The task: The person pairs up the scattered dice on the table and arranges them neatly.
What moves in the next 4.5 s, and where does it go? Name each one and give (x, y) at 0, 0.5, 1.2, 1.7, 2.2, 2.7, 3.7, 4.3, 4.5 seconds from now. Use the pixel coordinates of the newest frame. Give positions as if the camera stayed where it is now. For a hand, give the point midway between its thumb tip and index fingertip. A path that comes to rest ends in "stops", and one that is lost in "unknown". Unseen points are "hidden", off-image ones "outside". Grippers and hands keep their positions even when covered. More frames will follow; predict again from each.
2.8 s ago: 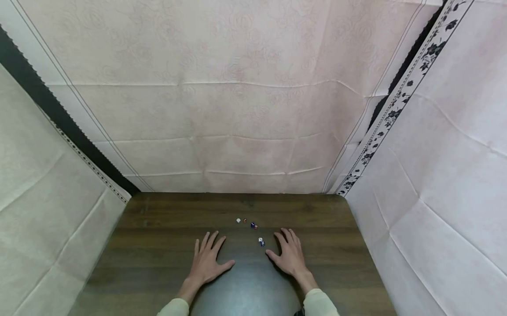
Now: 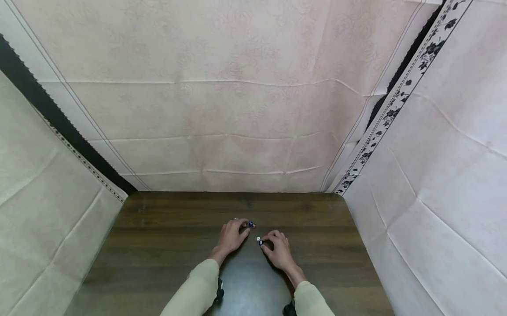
blue die: (261, 242) (260, 242) (261, 242) (261, 241) (259, 246) (255, 255) stops
blue die: (250, 224) (250, 223) (251, 224) (250, 224) (249, 225) (248, 226) (246, 227) (243, 235) (243, 239)
left hand: (247, 226) (248, 225) (249, 224) (248, 226) (248, 227) (247, 227) (245, 228) (242, 238) (242, 242)
right hand: (259, 244) (259, 243) (259, 243) (259, 243) (257, 247) (253, 256) stops

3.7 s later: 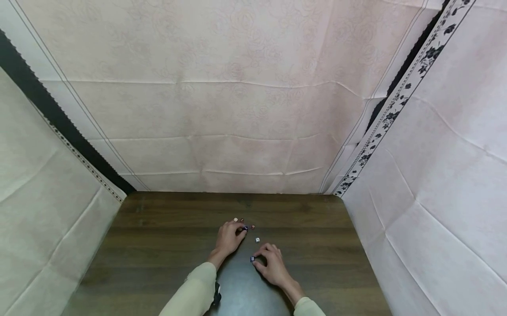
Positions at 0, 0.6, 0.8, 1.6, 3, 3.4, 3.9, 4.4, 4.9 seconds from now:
blue die: (246, 227) (243, 236) (243, 240) (242, 254) (249, 259) stops
left hand: (244, 229) (241, 238) (242, 243) (241, 256) (247, 260) stops

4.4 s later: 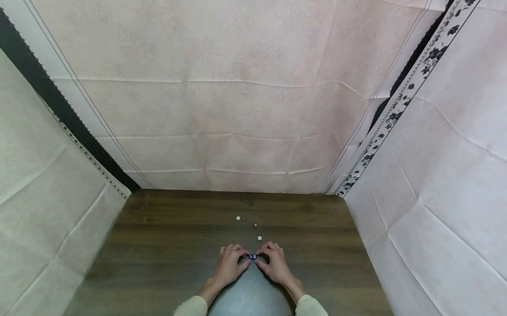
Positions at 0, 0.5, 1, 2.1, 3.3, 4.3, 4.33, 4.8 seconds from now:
right hand: (253, 258) (255, 255) (263, 243) (258, 239) (258, 241) (253, 246) stops

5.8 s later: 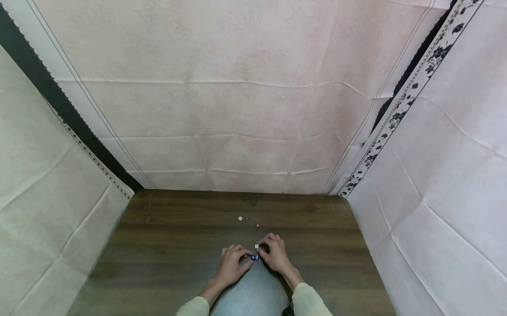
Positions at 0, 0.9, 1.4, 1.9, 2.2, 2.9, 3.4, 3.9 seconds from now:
left hand: (252, 259) (251, 256) (246, 245) (241, 233) (239, 228) (238, 221) stops

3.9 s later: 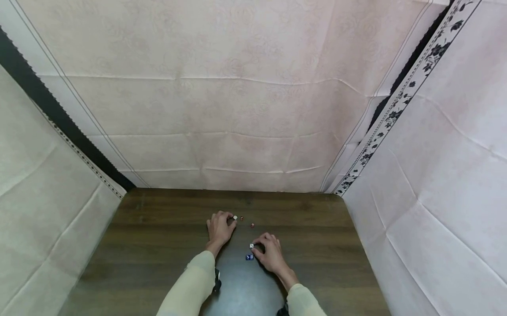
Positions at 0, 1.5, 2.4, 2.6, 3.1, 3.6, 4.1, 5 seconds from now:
white die: (235, 218) (234, 218) (238, 229) (240, 233) (243, 240) (247, 245) stops
left hand: (233, 219) (233, 220) (237, 231) (239, 235) (242, 243) (245, 246) stops

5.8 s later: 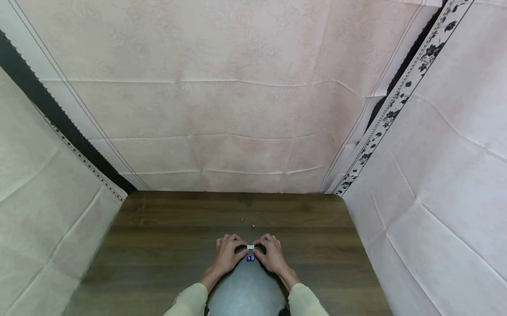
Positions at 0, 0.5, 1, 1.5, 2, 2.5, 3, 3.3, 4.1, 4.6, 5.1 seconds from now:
right hand: (250, 248) (250, 248) (250, 248) (250, 248) (250, 248) (252, 248) (256, 236) (254, 230) stops

